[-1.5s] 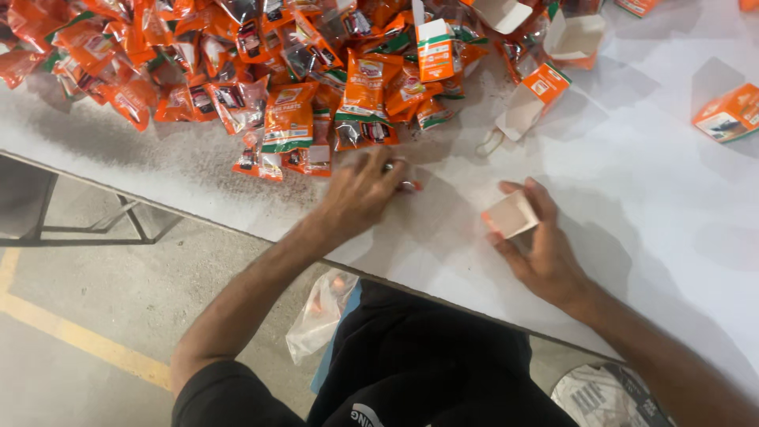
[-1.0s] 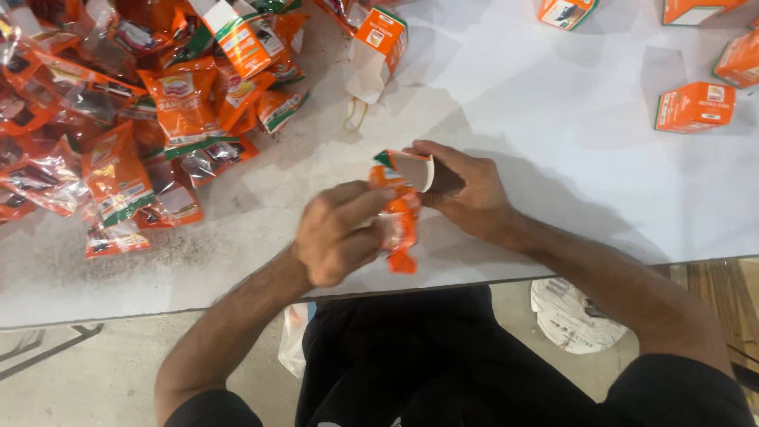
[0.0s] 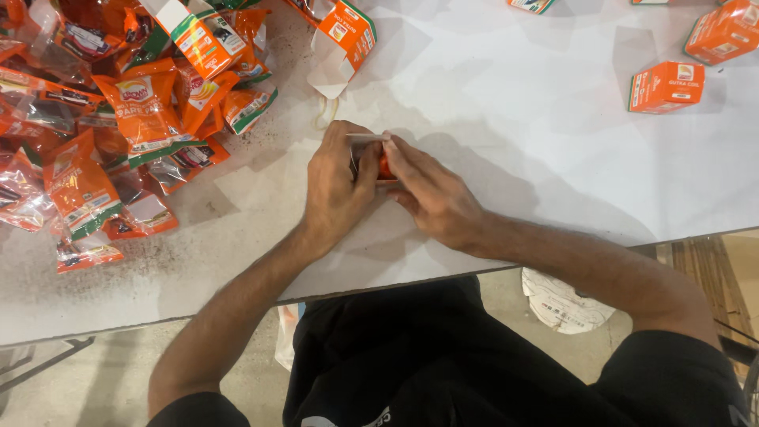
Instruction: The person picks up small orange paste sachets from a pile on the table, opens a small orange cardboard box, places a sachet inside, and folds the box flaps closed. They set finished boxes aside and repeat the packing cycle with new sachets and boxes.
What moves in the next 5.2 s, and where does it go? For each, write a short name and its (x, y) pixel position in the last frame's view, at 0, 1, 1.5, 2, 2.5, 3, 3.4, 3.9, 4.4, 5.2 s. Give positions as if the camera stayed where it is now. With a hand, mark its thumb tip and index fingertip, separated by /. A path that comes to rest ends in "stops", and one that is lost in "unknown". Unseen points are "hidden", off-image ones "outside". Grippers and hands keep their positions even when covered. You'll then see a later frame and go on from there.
small orange cardboard box: (372, 160) (383, 171) (386, 165) (390, 173) (500, 22) (500, 22) (500, 22) hidden hidden hidden
small orange cardboard box: (340, 45) (340, 45) (340, 45) (340, 45) (406, 130) (383, 163) (411, 158) (393, 161) (381, 154) (388, 157)
orange and green sachet: (247, 107) (247, 107) (247, 107) (247, 107) (247, 107) (269, 99) (343, 169) (385, 160) (377, 155) hidden
orange and green sachet: (142, 110) (142, 110) (142, 110) (142, 110) (142, 110) (193, 137) (219, 163) stops
left hand: (373, 148)/(370, 136) (386, 197)/(380, 160) (374, 181)/(369, 174) (380, 194)/(368, 200) (375, 130)/(392, 96) (295, 140)/(294, 125) (340, 173)/(338, 144) (374, 185)/(378, 168) (381, 144)/(379, 137) (384, 169)/(387, 140)
right hand: (389, 195)/(387, 139) (391, 187)/(406, 152) (386, 189)/(399, 153) (390, 191)/(389, 130) (400, 162)/(423, 80) (385, 189)/(387, 133) (389, 192)/(396, 139) (386, 190)/(392, 142) (386, 186)/(406, 128) (397, 186)/(401, 161)

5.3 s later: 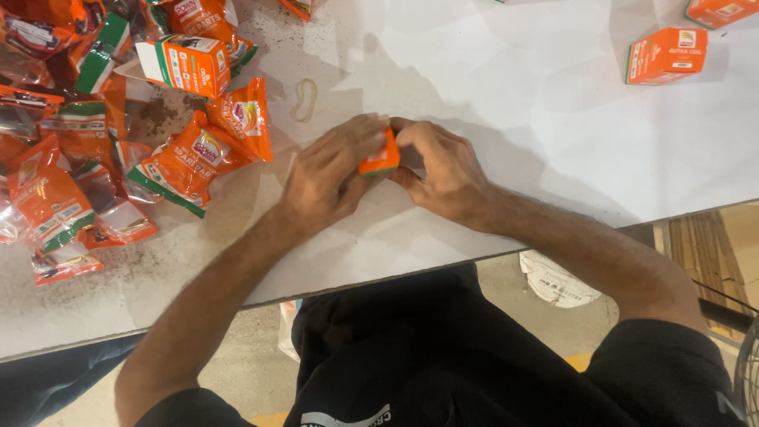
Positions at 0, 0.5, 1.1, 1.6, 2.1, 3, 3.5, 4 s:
left hand: (376, 173)/(377, 138) (375, 171)/(367, 159) (364, 177)/(374, 159) (353, 169)/(368, 148) (356, 175)/(362, 162) (326, 164)/(331, 148) (348, 155)/(377, 131) (348, 154)/(360, 138)
right hand: (387, 171)/(399, 141) (381, 169)/(407, 139) (379, 168)/(387, 139) (379, 170)/(386, 151) (377, 170)/(389, 152) (377, 174)/(373, 144) (382, 163)/(377, 119) (381, 165)/(370, 121)

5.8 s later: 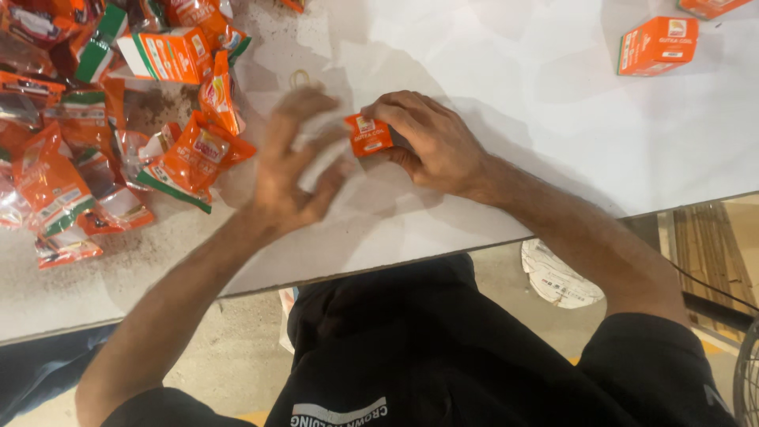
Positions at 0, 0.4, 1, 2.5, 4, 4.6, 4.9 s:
small orange cardboard box: (370, 134) outside outside outside hidden hidden hidden
small orange cardboard box: hidden outside (385, 96) (367, 107) outside stops
small orange cardboard box: (172, 56) (172, 56) (172, 56) (172, 56) (178, 52) (357, 144) (361, 139)
orange and green sachet: hidden hidden outside (364, 112) hidden hidden hidden
orange and green sachet: (219, 94) (219, 94) (219, 94) (219, 94) (219, 94) (244, 98) (287, 85)
left hand: (343, 163)/(341, 135) outside outside (355, 121)/(359, 114) (165, 80)/(149, 18) (233, 121)/(236, 79) (290, 108)/(286, 77)
right hand: (383, 158)/(372, 116) (397, 87)/(427, 9) (391, 126)/(388, 75) (383, 149)/(370, 99) (368, 121)/(382, 42) (364, 173)/(357, 117) (365, 171)/(358, 115)

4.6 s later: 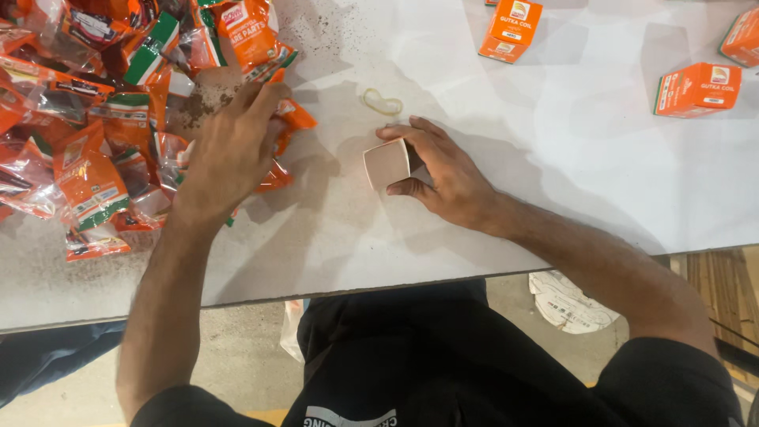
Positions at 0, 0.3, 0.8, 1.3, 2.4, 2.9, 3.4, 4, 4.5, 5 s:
small orange cardboard box: (390, 165) (394, 162) (391, 153) (384, 153) (401, 160) (417, 116) (494, 2) stops
small orange cardboard box: hidden hidden hidden hidden hidden hidden hidden (398, 133) (415, 140) (396, 137)
orange and green sachet: (285, 113) (333, 106) (389, 163) (378, 155) hidden hidden hidden hidden hidden hidden
orange and green sachet: (254, 36) (254, 36) (254, 36) (254, 36) (254, 36) (254, 36) (254, 36) (349, 107) (397, 143) (392, 142)
left hand: (269, 133)/(277, 94) (330, 127)/(331, 98) (396, 185)/(391, 150) (389, 151)/(387, 142) (391, 180)/(390, 163) (381, 143)/(386, 116) (439, 48)/(466, 3) (339, 135)/(340, 118) (382, 163)/(395, 135) (385, 139)/(387, 123)
right hand: (393, 193)/(392, 139) (393, 191)/(393, 137) (394, 186)/(403, 138) (391, 189)/(407, 130) (398, 183)/(415, 149) (419, 128)/(423, 65) (421, 122)/(491, 31) (404, 167)/(413, 117) (408, 174)/(415, 125) (400, 176)/(412, 118)

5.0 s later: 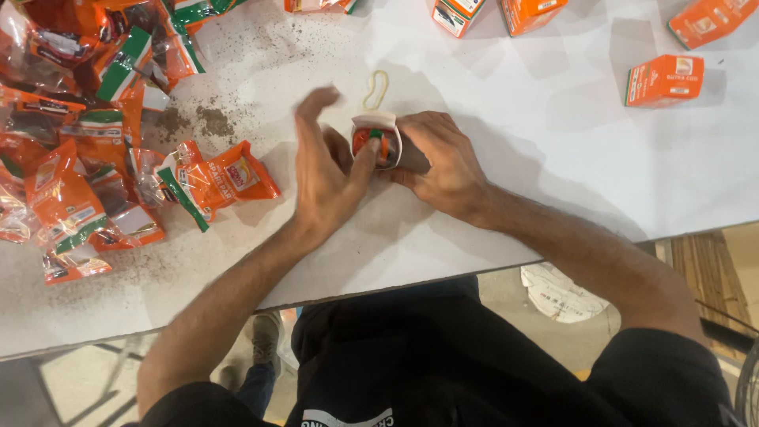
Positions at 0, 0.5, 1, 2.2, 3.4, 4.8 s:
small orange cardboard box: (378, 140) (378, 143) (381, 146) (506, 9) stops
orange and green sachet: (320, 5) (320, 5) (320, 5) outside (386, 139) hidden
left hand: (368, 142)/(369, 126) (354, 143)/(374, 128) (367, 141)/(371, 124) (364, 34)/outside (390, 158)/(378, 137) (382, 164)/(382, 132)
right hand: (385, 178)/(393, 120) (388, 174)/(383, 135) (386, 176)/(393, 149) (387, 135)/(433, 50) (387, 166)/(391, 113) (391, 159)/(405, 124)

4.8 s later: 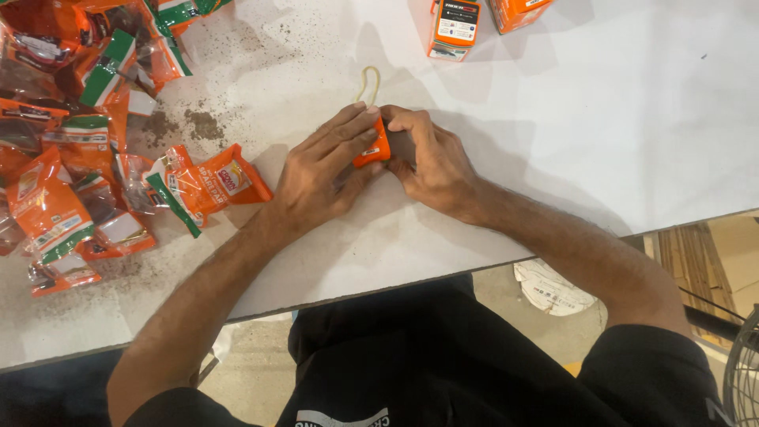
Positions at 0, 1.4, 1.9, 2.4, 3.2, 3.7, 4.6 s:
small orange cardboard box: (374, 141) outside stops
small orange cardboard box: hidden hidden (362, 110) (361, 118) (358, 132) (348, 127) (365, 136)
orange and green sachet: hidden hidden hidden outside (362, 138) (354, 133) hidden
right hand: (385, 159)/(398, 123) (392, 72)/(425, 1) (361, 152)/(361, 95) (360, 165)/(369, 103) (364, 170)/(368, 124) (362, 168)/(373, 109) (371, 162)/(376, 134)

